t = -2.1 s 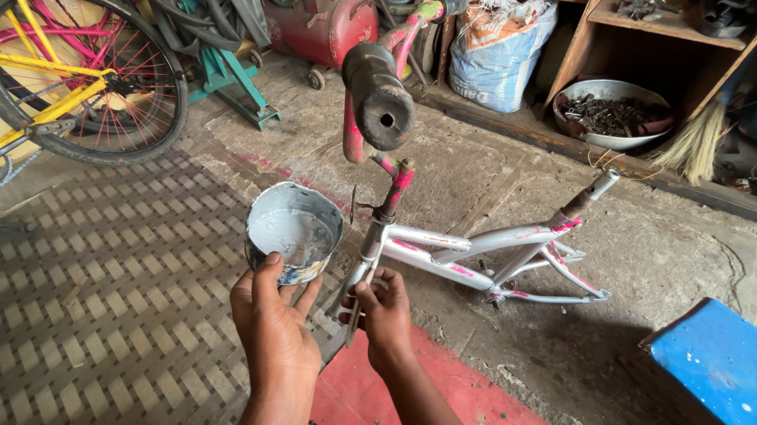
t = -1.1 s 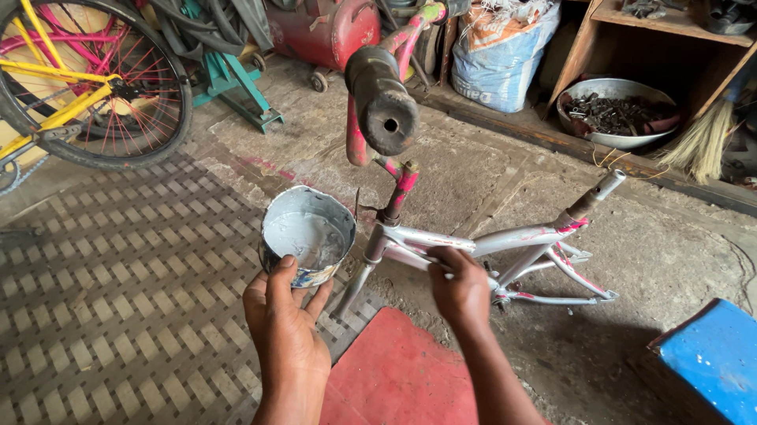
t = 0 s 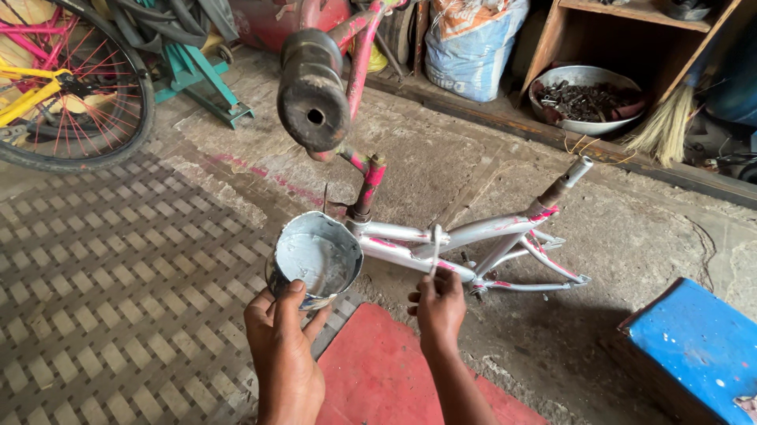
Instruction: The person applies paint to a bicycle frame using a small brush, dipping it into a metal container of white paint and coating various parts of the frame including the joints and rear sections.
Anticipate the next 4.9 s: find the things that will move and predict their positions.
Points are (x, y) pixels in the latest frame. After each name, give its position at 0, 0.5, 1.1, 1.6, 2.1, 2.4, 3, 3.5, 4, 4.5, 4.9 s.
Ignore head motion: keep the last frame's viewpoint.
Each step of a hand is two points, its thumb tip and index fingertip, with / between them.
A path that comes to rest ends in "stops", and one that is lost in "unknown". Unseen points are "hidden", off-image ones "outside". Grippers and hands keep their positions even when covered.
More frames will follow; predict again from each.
metal paint can: (316, 259) (329, 261) (333, 261) (341, 261) (347, 261) (350, 261) (354, 258) (347, 259) (387, 262) (449, 244) (437, 234)
small white brush: (435, 254) (449, 255) (458, 248) (461, 253) (460, 259) (437, 242) (458, 249) (450, 265) (491, 260) (484, 264) (496, 246)
left hand: (293, 284)/(287, 287) (307, 288)/(298, 288) (311, 287)/(302, 287) (320, 285)/(309, 285) (327, 285)/(314, 284) (331, 285)/(317, 284) (334, 283)/(320, 280) (327, 284)/(313, 283) (368, 283)/(364, 279) (450, 266)/(420, 245) (433, 255)/(405, 244)
right hand: (423, 278)/(427, 273) (439, 277)/(445, 271) (457, 271)/(461, 255) (462, 269)/(463, 252) (459, 284)/(465, 264) (443, 266)/(446, 247) (461, 254)/(459, 240) (451, 279)/(451, 254) (490, 285)/(493, 275) (506, 271)/(502, 261) (521, 267)/(518, 255)

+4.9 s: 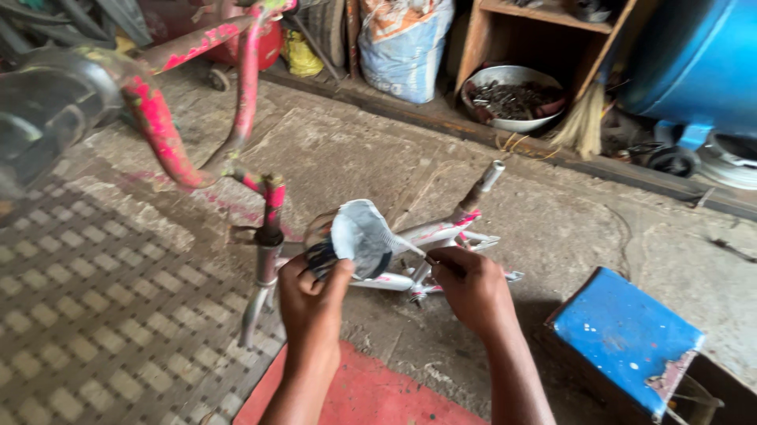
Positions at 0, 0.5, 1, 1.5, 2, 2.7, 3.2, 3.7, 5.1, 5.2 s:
metal paint can: (351, 242) (348, 242) (345, 245) (345, 248) (344, 248) (349, 249) (351, 250) (353, 251) (359, 256) (360, 257)
small white brush: (414, 248) (465, 253) (468, 244) (460, 222) (465, 232) (467, 246) (504, 245) (460, 266) (473, 249) (495, 247)
left hand: (346, 265)/(319, 254) (335, 263)/(329, 260) (331, 266)/(315, 260) (334, 268)/(319, 261) (336, 269)/(319, 263) (337, 271)/(324, 262) (339, 271)/(334, 266) (340, 272)/(333, 264) (346, 275)/(328, 268) (348, 276)/(334, 269)
right hand: (438, 268)/(436, 256) (476, 264)/(480, 251) (472, 252)/(470, 246) (482, 242)/(470, 229) (483, 258)/(470, 235) (487, 259)/(474, 243) (502, 274)/(506, 257) (458, 273)/(455, 260) (476, 270)/(475, 258) (493, 267)/(494, 257)

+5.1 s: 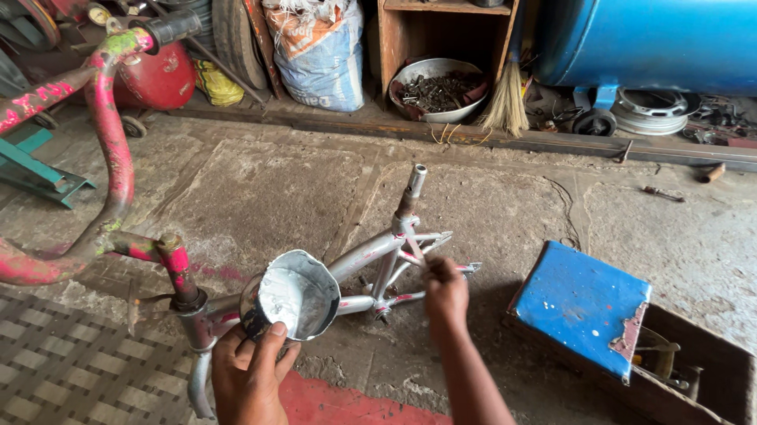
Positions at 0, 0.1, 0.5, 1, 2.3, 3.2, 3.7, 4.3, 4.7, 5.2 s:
small white brush: (419, 254) (440, 246) (409, 260) (412, 257) (402, 262) (417, 267) (365, 297) (362, 261) (318, 299) (390, 253)
left hand: (276, 324)/(260, 317) (278, 324)/(268, 316) (282, 325)/(258, 320) (287, 328)/(268, 317) (263, 329)/(236, 305) (269, 326)/(264, 310) (268, 325)/(259, 311) (277, 327)/(250, 308) (288, 331)/(248, 310) (264, 321)/(252, 315)
right hand: (426, 274)/(422, 262) (442, 267)/(441, 257) (417, 277)/(412, 264) (422, 275)/(417, 263) (401, 299)/(409, 268) (435, 276)/(422, 255) (383, 313)/(366, 296) (392, 278)/(378, 265) (359, 298)/(341, 288) (410, 279)/(402, 273)

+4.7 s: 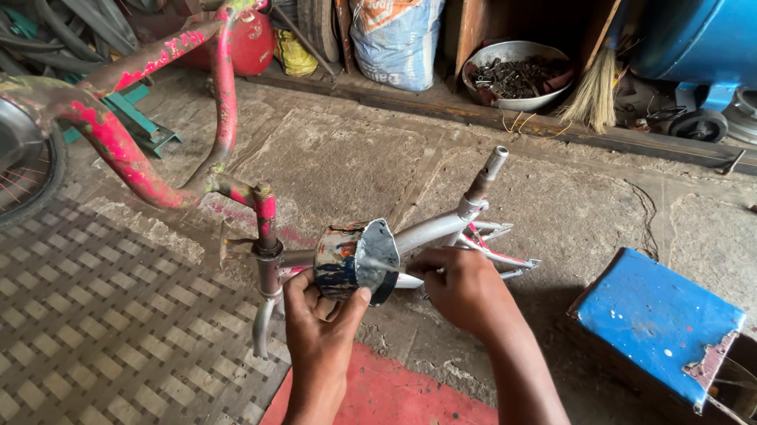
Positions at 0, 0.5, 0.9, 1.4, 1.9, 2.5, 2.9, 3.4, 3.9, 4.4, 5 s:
metal paint can: (357, 262) (355, 252) (354, 250) (343, 247) (338, 251) (347, 253) (358, 249) (357, 252) (356, 253) (391, 272) (417, 298)
small white brush: (390, 268) (459, 238) (414, 266) (461, 234) (492, 243) (480, 259) (482, 247) (467, 249) (524, 255) (442, 259) (634, 324)
left hand: (361, 292)/(326, 267) (341, 279)/(328, 273) (340, 276)/(323, 270) (327, 278)/(303, 266) (323, 281)/(306, 268) (329, 282)/(319, 269) (343, 280)/(323, 267) (342, 282)/(332, 270) (340, 283)/(320, 271) (377, 296)/(352, 286) (396, 351)/(352, 299)
right hand: (430, 274)/(413, 261) (476, 266)/(469, 259) (439, 283)/(429, 268) (478, 250)/(464, 241) (500, 269)/(499, 254) (484, 286)/(484, 273) (508, 260)/(496, 252) (491, 267)/(479, 255) (533, 259)/(527, 248) (479, 273)/(476, 258) (597, 320)/(592, 290)

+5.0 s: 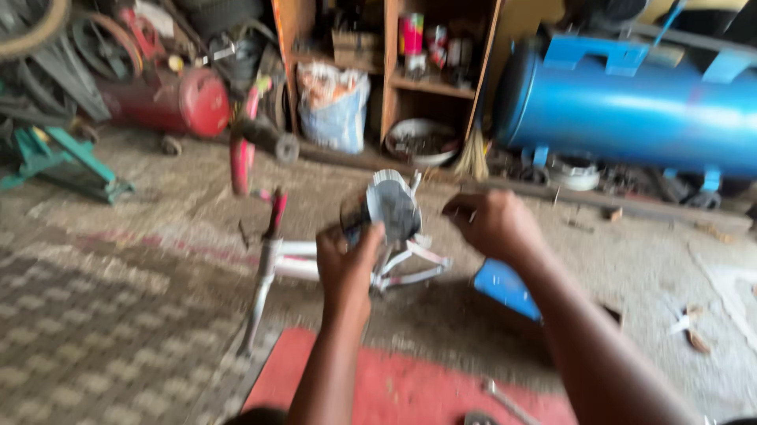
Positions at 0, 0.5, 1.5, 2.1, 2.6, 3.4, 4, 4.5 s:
metal paint can: (382, 210) (322, 249) (322, 263) (325, 261) (323, 261) (315, 259) (283, 259) (247, 262)
small white brush: (459, 213) (396, 266) (362, 278) (347, 281) (348, 279) (349, 257) (346, 261) (320, 278)
left hand: (376, 226)/(351, 221) (305, 260)/(307, 263) (316, 273)/(309, 273) (319, 272)/(313, 270) (319, 271)/(313, 271) (321, 272)/(293, 268) (279, 267)/(272, 272) (240, 275)/(239, 281)
right hand: (447, 211)/(446, 205) (400, 270)/(396, 269) (362, 291)/(363, 286) (348, 291)/(346, 287) (352, 292)/(350, 285) (369, 263)/(364, 255) (360, 273)/(355, 268) (319, 286)/(318, 282)

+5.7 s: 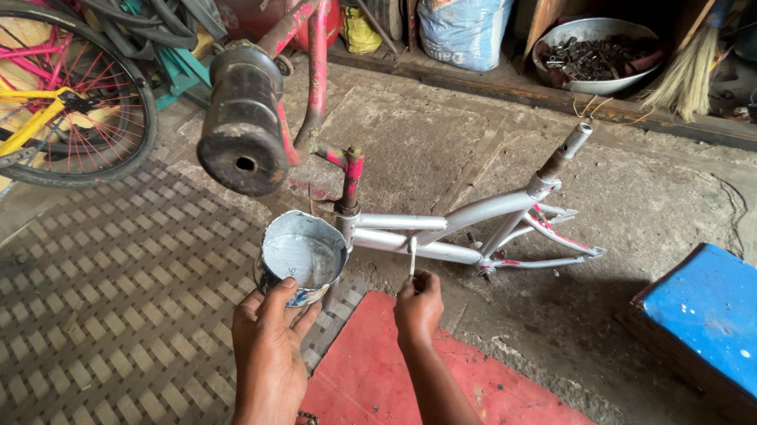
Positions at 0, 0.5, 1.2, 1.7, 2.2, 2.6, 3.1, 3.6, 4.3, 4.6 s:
metal paint can: (302, 256) (305, 258) (302, 266) (293, 264) (292, 260) (309, 262) (311, 260) (353, 268) (537, 202) (550, 162)
small white brush: (413, 260) (359, 266) (430, 262) (347, 272) (353, 267) (463, 251) (413, 254) (490, 210) (614, 157) (640, 172)
left hand: (288, 281)/(287, 282) (292, 284)/(288, 285) (289, 291)/(289, 289) (278, 291)/(280, 285) (277, 290)/(281, 281) (293, 294)/(297, 288) (302, 297)/(302, 295) (339, 296)/(339, 287) (484, 210)/(496, 216) (336, 146)/(297, 181)
right hand: (409, 284)/(414, 277) (356, 285)/(360, 275) (436, 283)/(438, 277) (350, 285)/(353, 278) (359, 283)/(363, 275) (463, 274)/(470, 265) (412, 272)/(417, 263) (484, 229)/(482, 231) (609, 167)/(585, 181) (627, 131)/(603, 157)

